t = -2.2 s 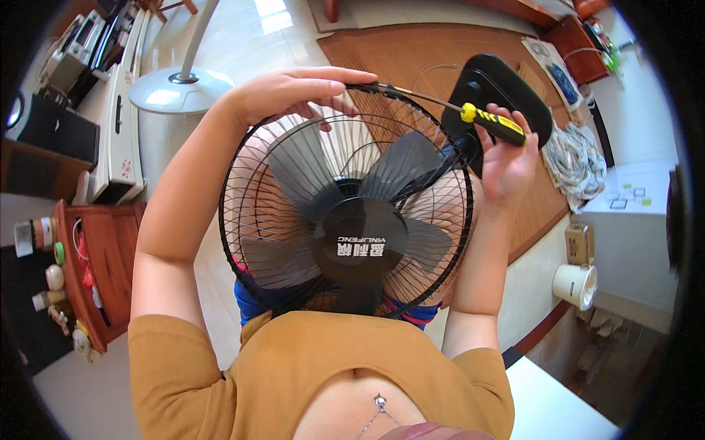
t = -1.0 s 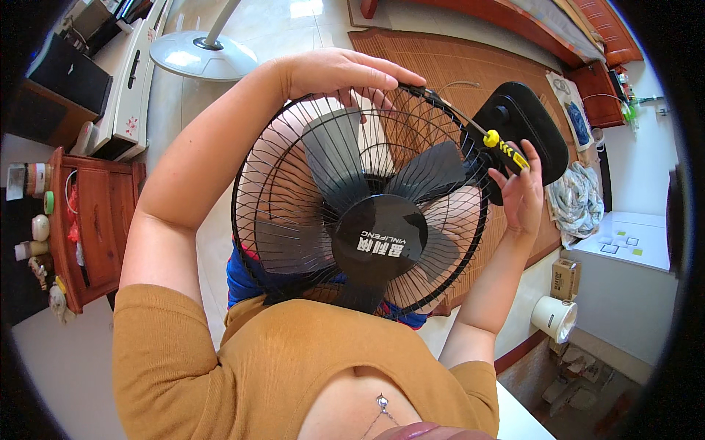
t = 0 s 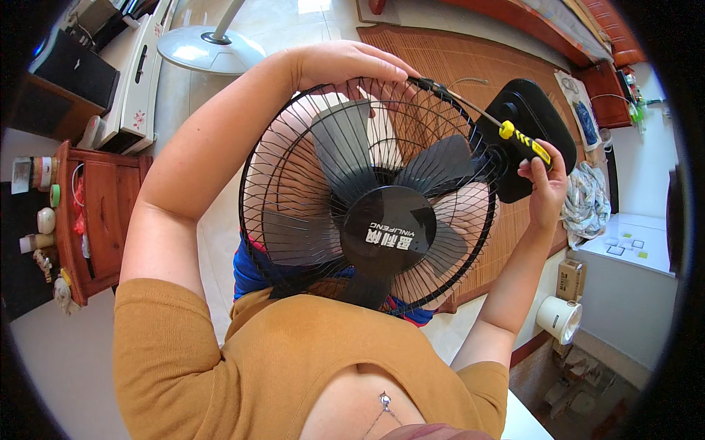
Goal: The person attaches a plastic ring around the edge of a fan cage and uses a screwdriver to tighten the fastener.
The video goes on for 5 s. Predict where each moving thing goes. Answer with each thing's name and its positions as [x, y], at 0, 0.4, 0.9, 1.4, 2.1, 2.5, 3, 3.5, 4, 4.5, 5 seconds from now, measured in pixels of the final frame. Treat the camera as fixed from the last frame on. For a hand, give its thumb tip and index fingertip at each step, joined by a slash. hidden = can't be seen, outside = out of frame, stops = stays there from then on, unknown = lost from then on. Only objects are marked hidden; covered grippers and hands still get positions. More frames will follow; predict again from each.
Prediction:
yellow and black screwdriver: [507, 130] [502, 134] [507, 130] [505, 127] [504, 133] [502, 133] [508, 138] [500, 136] [495, 137] [490, 138] [491, 131]
right hand: [540, 153]/[534, 145] [528, 158]/[525, 149] [529, 158]/[534, 141] [530, 155]/[533, 140] [530, 157]/[529, 142] [527, 158]/[530, 138] [531, 165]/[533, 139] [523, 159]/[522, 141] [521, 141]/[512, 149] [522, 146]/[510, 151] [536, 148]/[520, 142]

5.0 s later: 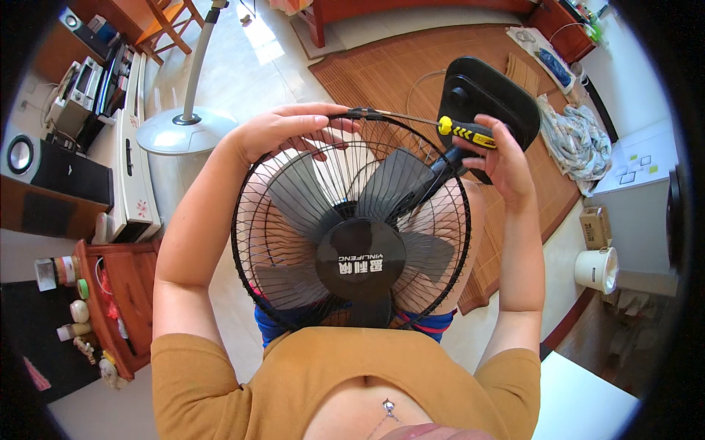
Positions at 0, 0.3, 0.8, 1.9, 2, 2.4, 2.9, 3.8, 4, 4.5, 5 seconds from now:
black table fan: [369, 220] [372, 221] [372, 221] [367, 226] [365, 226] [359, 224] [383, 227] [376, 223] [374, 222] [364, 229] [365, 223]
yellow and black screwdriver: [445, 125] [453, 118] [450, 125] [450, 114] [454, 112] [442, 120] [446, 125] [442, 119] [448, 127] [459, 122] [457, 124]
right hand: [493, 123]/[479, 123] [495, 118]/[485, 110] [493, 121]/[485, 119] [505, 118]/[488, 103] [510, 122]/[499, 103] [483, 123]/[472, 122] [470, 139]/[467, 128] [467, 141]/[471, 118] [468, 139]/[472, 121] [475, 130]/[473, 113] [464, 132]/[460, 125]

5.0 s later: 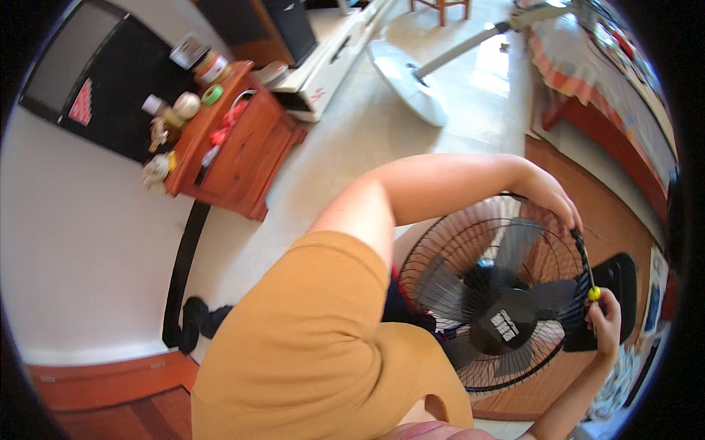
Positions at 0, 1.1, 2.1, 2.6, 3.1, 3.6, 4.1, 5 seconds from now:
left hand: [570, 227]/[577, 229] [553, 177]/[547, 194] [554, 189]/[555, 206] [546, 199]/[551, 213] [556, 198]/[551, 212] [566, 199]/[557, 210] [543, 189]/[538, 194] [547, 195]/[539, 200]
right hand: [592, 303]/[594, 296] [595, 305]/[598, 292] [601, 303]/[607, 290] [601, 305]/[607, 289] [605, 304]/[613, 289] [605, 305]/[612, 289] [596, 310]/[602, 296] [593, 312]/[601, 296]

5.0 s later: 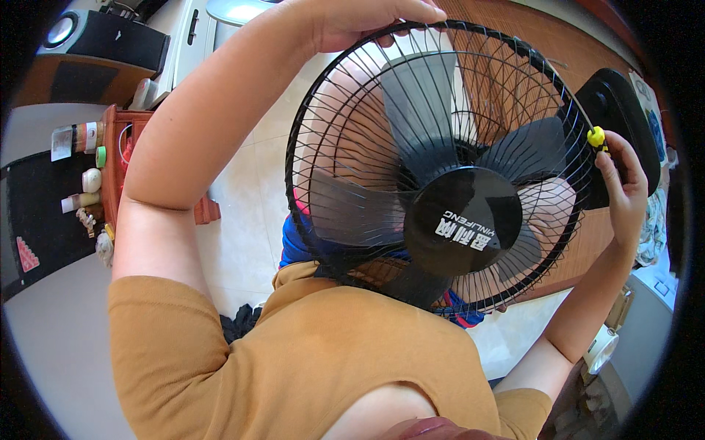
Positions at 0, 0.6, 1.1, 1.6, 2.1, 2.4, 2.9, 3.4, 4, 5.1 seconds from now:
black table fan: [457, 185] [457, 188] [463, 185] [470, 179] [475, 177] [486, 182] [489, 181] [484, 179] stops
yellow and black screwdriver: [596, 136] [594, 133] [592, 137] [603, 119] [590, 128] [587, 110] [591, 121] [601, 122] [587, 127] [600, 122]
left hand: [443, 18]/[440, 32] [438, 73]/[398, 43] [444, 18]/[439, 15] [498, 55]/[512, 36] [496, 61]/[514, 43] [484, 56]/[502, 37] [484, 59]/[505, 42] [493, 60]/[508, 41] [498, 66]/[512, 46] [498, 66]/[512, 47]
right hand: [602, 157]/[603, 132] [600, 155]/[601, 131] [591, 155]/[595, 130] [613, 142]/[615, 115] [595, 150]/[598, 139] [598, 128]/[603, 123] [590, 139]/[604, 126] [604, 141]/[618, 125] [590, 141]/[584, 137] [601, 136]/[612, 121]

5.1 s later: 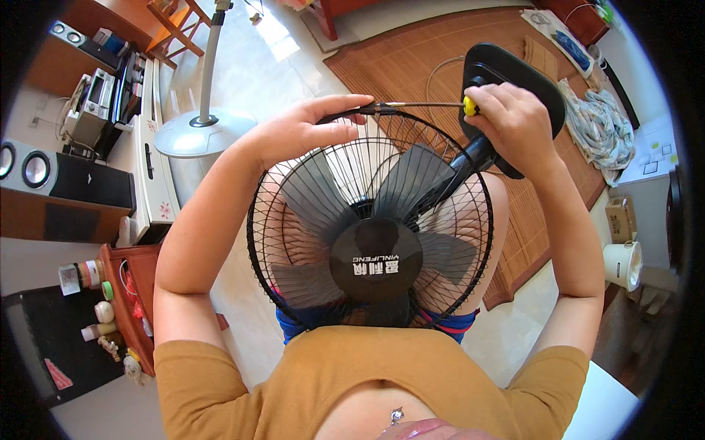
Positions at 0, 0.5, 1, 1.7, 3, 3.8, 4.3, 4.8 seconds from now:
black table fan: [384, 220] [385, 219] [383, 220] [384, 220] [382, 220] [386, 216] [385, 216] [387, 196]
yellow and black screwdriver: [468, 106] [464, 113] [466, 112] [457, 107] [439, 109] [512, 251] hidden hidden
left hand: [355, 132]/[368, 103] [358, 133]/[369, 102] [361, 134]/[370, 104] [360, 133]/[373, 103] [362, 134]/[371, 103] [243, 187]/[261, 163] [260, 277]/[266, 252] [264, 226]/[246, 197]
right hand: [477, 116]/[477, 97] [466, 125]/[467, 125] [467, 120]/[467, 101] [471, 115]/[469, 98] [439, 111]/[454, 115] [509, 221]/[506, 230] [512, 180]/[510, 170] [469, 107]/[448, 109]

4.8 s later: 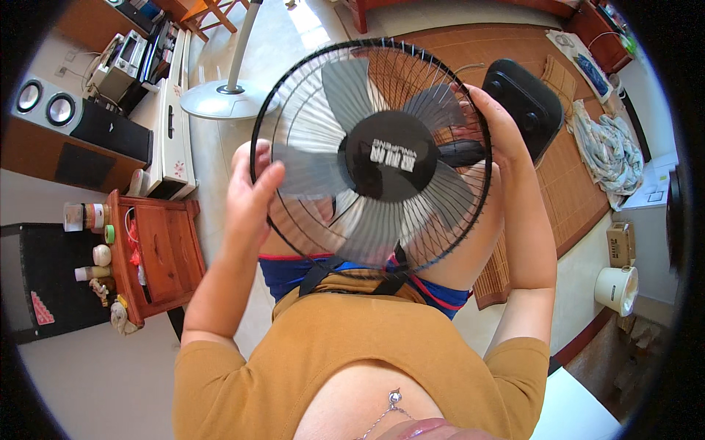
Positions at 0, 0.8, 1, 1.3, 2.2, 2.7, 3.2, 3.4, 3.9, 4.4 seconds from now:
black table fan: [391, 155] [362, 117] [382, 120] [398, 129] [400, 138] [401, 133] [395, 132] [395, 131] [391, 131] [397, 136]
left hand: [278, 164]/[265, 144] [352, 88]/[349, 41] [376, 96]/[379, 38] [380, 126]/[377, 73] [359, 156]/[337, 100] [365, 155]/[342, 103] [342, 121]/[325, 88] [346, 113]/[333, 83] [358, 84]/[350, 70] [372, 76]/[362, 55]
right hand: [471, 90]/[453, 93] [428, 129]/[407, 124] [442, 138]/[420, 128] [454, 151]/[434, 142] [467, 143]/[455, 136] [465, 137]/[455, 131] [455, 144]/[449, 138] [455, 144]/[449, 140] [458, 142]/[452, 140] [462, 141]/[457, 137]

